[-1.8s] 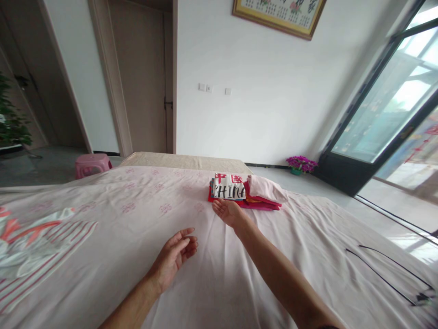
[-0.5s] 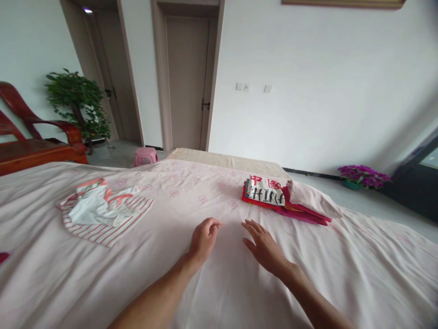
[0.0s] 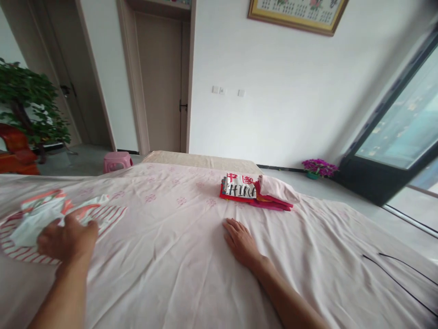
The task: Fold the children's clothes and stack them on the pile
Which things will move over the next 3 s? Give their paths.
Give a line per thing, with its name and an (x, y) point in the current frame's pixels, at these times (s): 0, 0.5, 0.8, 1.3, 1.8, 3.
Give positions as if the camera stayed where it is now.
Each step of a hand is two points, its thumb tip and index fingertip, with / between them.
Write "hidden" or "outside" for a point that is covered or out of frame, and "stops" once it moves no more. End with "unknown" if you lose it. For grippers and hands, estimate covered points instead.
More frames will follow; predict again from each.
white Daisy Duck top with orange trim: (42, 221) (48, 220) (54, 212) (191, 236) (185, 233) (201, 266)
right hand: (228, 236)/(223, 224) (228, 236)/(223, 224) (228, 236)/(223, 225) (233, 233)/(227, 223) (226, 238)/(220, 231) (219, 242)/(217, 229)

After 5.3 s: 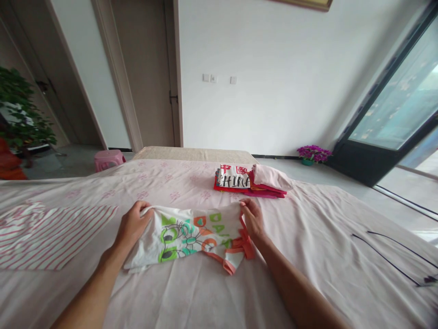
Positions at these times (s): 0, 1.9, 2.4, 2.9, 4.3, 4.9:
white Daisy Duck top with orange trim: (190, 236) (174, 219) (173, 221) (165, 231) (173, 230) (162, 228)
left hand: (151, 211)/(150, 209) (139, 192)/(135, 185) (116, 249)/(129, 251) (103, 254)/(113, 256) (168, 218)/(171, 204) (140, 229)/(142, 215)

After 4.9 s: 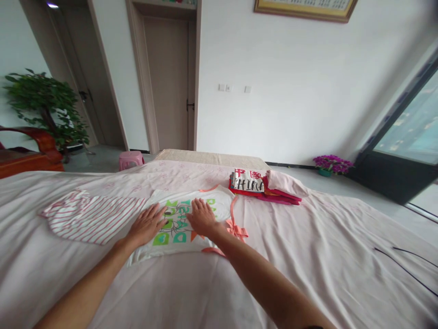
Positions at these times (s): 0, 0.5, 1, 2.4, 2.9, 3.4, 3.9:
left hand: (164, 221)/(165, 209) (159, 225)/(160, 212) (149, 249)/(155, 230) (157, 236)/(160, 221) (185, 219)/(185, 207) (176, 207)/(177, 197) (180, 202)/(183, 195)
right hand: (189, 214)/(195, 201) (213, 215)/(218, 204) stops

